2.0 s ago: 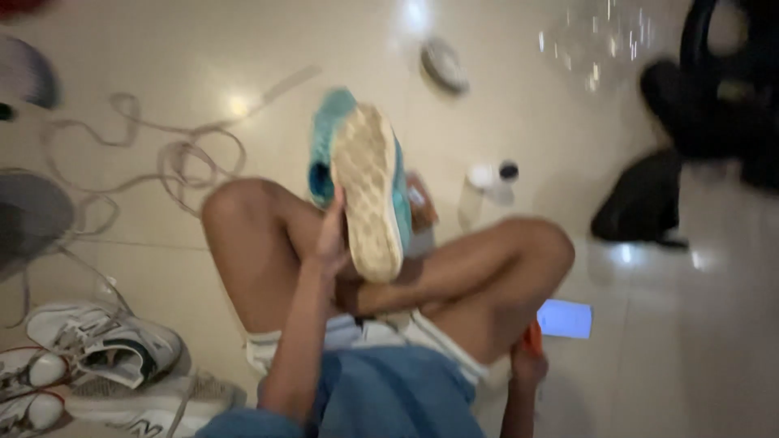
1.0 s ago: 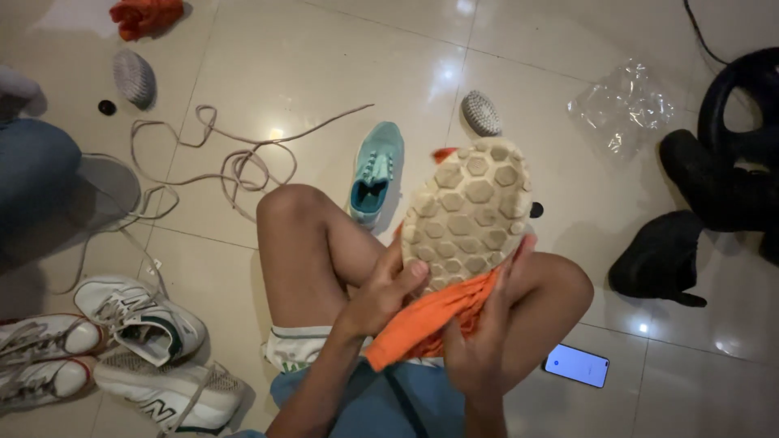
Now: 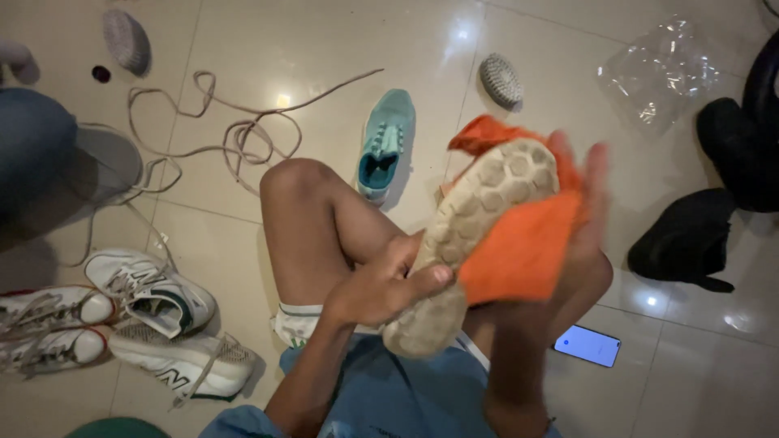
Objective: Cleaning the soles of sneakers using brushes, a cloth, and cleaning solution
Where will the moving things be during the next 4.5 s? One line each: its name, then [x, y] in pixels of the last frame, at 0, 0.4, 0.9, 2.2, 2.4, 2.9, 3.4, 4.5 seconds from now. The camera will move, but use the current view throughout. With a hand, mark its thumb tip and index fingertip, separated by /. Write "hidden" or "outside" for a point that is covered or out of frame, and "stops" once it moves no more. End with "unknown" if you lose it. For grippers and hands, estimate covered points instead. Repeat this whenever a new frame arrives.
teal sneaker with white sole: [469, 243] [421, 298] [414, 290] [431, 161] [431, 159] [428, 153] stops
orange cloth: [523, 243] [456, 239] [470, 196] [454, 218] [445, 214] [445, 203] [457, 208] [443, 173]
left hand: [448, 267]/[475, 245] [434, 282]/[433, 291] [406, 228]/[425, 227] [429, 164]/[422, 157] [420, 166]/[413, 156] [434, 200]/[440, 204] [421, 185]/[433, 175] [420, 176]/[419, 176]
right hand: [570, 197]/[593, 153] [471, 181]/[450, 158] [406, 224]/[391, 202] [471, 208]/[483, 203] [436, 214]/[449, 209] [449, 211]/[451, 204] [443, 206]/[467, 202] [443, 190]/[445, 180]

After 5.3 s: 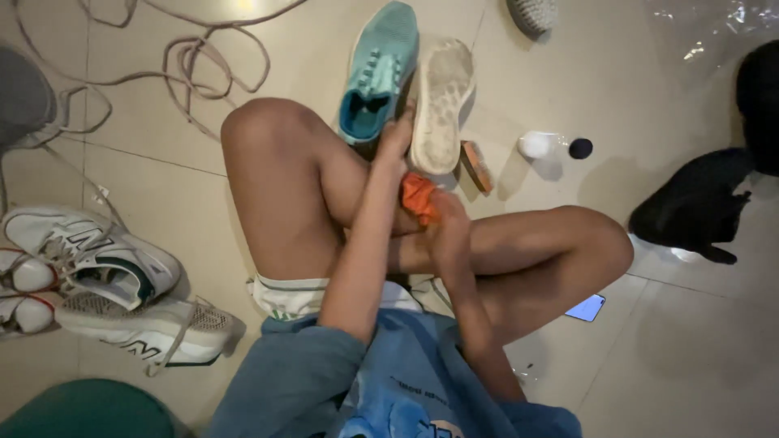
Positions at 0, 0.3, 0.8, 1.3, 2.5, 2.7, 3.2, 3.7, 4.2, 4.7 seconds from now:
teal sneaker with white sole: [441, 107] [460, 124] [453, 134] [455, 113] [435, 111] [432, 103] [444, 134] [443, 129] [402, 131] [411, 127]
teal sneaker with white sole: [379, 73] [379, 73] [379, 73] [379, 73] [379, 73] [379, 73] [379, 73] outside [203, 133] [208, 157]
orange cloth: [420, 197] [460, 191] [483, 180] [491, 132] [426, 181] [437, 174] [461, 162] [461, 162] [430, 138] [436, 151]
left hand: [418, 97]/[415, 113] [439, 131]/[433, 125] [463, 124]/[433, 111] [468, 101]/[452, 100] [424, 58]/[410, 87] [432, 60]/[411, 87] [433, 94]/[421, 98] [283, 44]/[288, 41] [224, 198]/[221, 190] [333, 172]/[319, 160]
right hand: [436, 208]/[437, 193] [462, 189]/[500, 164] [494, 179]/[519, 163] [527, 108]/[539, 92] [420, 189]/[414, 181] [424, 172]/[457, 151] [432, 161]/[461, 125] [432, 149]/[460, 128] [402, 140]/[429, 121] [420, 127]/[439, 128]

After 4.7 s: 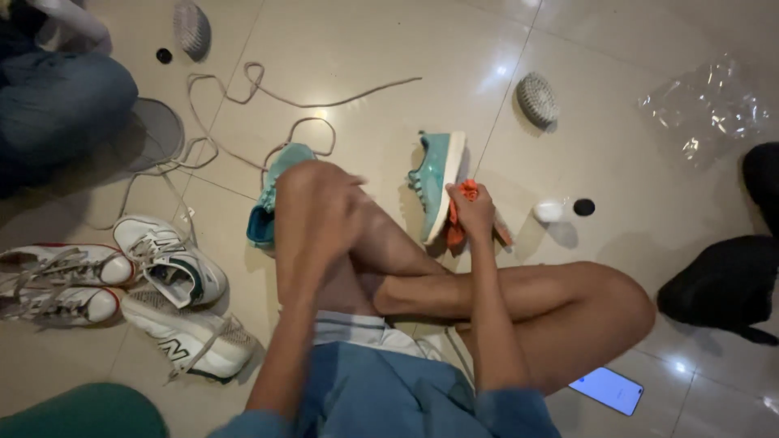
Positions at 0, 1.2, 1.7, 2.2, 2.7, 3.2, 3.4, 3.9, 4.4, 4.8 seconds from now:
teal sneaker with white sole: [438, 183] [434, 187] [438, 182] [439, 182] [434, 171] [455, 173] [457, 173] [454, 163] [448, 163] [445, 161]
orange cloth: [460, 207] [447, 197] [450, 182] [440, 235] [464, 248] [512, 226] [529, 207] [472, 194] [468, 170] [430, 208]
left hand: [369, 192]/[360, 182] [440, 168]/[428, 170] [442, 168]/[429, 171] [440, 168]/[429, 171] [440, 147]/[425, 155] [449, 168]/[431, 159] [441, 163]/[432, 173] [458, 163]/[447, 169] [449, 167]/[433, 178] [443, 165]/[430, 175]
right hand: [446, 184]/[464, 189] [447, 200]/[445, 193] [449, 190]/[447, 184] [438, 247]/[434, 238] [475, 226]/[486, 213] [531, 209]/[539, 196] [526, 195]/[557, 179] [469, 181]/[488, 164] [459, 165]/[457, 160] [421, 195]/[430, 206]

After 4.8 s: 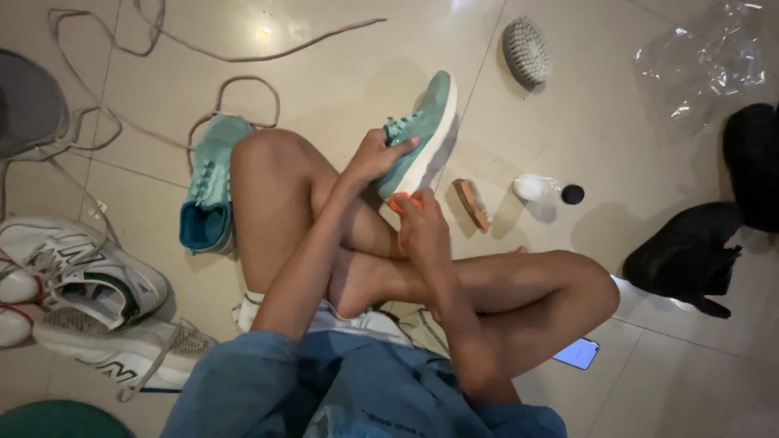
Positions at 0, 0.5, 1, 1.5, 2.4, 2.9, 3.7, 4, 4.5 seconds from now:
teal sneaker with white sole: [420, 136] [422, 134] [421, 131] [425, 132] [411, 120] [422, 121] [420, 142] [426, 186] [410, 216]
orange cloth: [405, 204] [431, 157] [415, 193] [407, 197] [435, 185] [442, 181] [428, 223] [467, 245] [468, 266]
left hand: [418, 141]/[403, 153] [420, 141]/[405, 153] [420, 135]/[408, 148] [416, 138]/[405, 151] [413, 163]/[402, 179] [420, 168]/[409, 176] [421, 176]/[401, 187] [422, 232]/[421, 173] [433, 196]/[416, 217]
right hand: [395, 190]/[405, 199] [429, 163]/[430, 155] [409, 191]/[404, 186] [399, 205]/[400, 193] [421, 188]/[419, 169] [429, 188]/[432, 167] [424, 218]/[442, 197] [452, 241]/[505, 220] [457, 255]/[467, 224]

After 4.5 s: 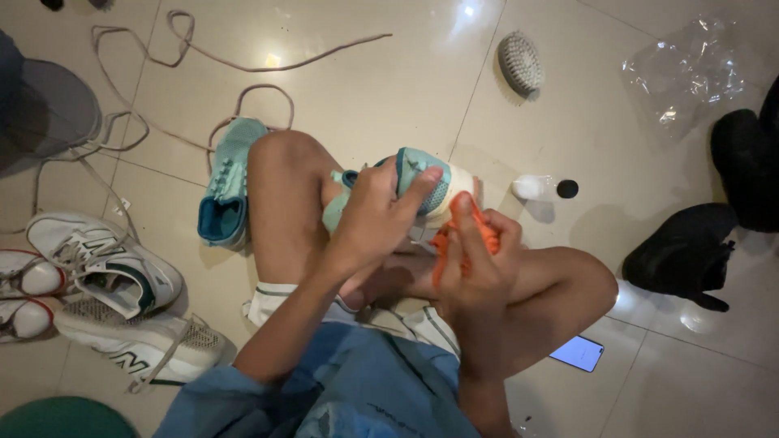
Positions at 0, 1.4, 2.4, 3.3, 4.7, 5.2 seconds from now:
teal sneaker with white sole: [411, 192] [404, 215] [410, 180] [409, 187] [417, 188] [419, 190]
orange cloth: [465, 237] [451, 265] [435, 219] [427, 198] [446, 176] [451, 180]
left hand: [432, 172]/[417, 194] [384, 123]/[402, 140] [417, 148]/[403, 160] [415, 145]/[401, 159] [432, 153]/[424, 162] [435, 152]/[427, 160]
right hand: [455, 230]/[462, 197] [432, 250]/[468, 207] [426, 195]/[437, 181] [418, 180]/[409, 171] [439, 175]/[428, 172] [441, 179]/[433, 178]

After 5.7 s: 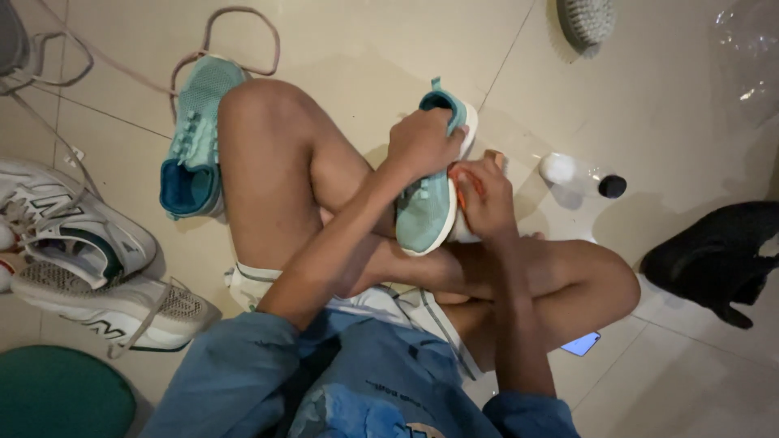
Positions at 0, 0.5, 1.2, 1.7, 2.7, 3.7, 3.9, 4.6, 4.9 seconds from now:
orange cloth: [466, 181] [461, 177] [466, 179] [469, 177] [461, 196] [471, 166] [480, 145] [462, 185] [450, 229]
left hand: [462, 131]/[449, 132] [459, 130]/[440, 141] [462, 129]/[444, 140] [466, 130]/[450, 140] [471, 141]/[453, 148] [470, 129]/[446, 148] [471, 134]/[445, 148] [461, 136]/[438, 153] [464, 139]/[441, 157]
right hand: [458, 170]/[451, 167] [454, 166]/[448, 166] [464, 156]/[454, 155] [468, 165]/[459, 162] [460, 187]/[452, 185] [464, 174]/[464, 159] [473, 156]/[471, 140] [468, 175]/[462, 153] [457, 227]/[448, 205]

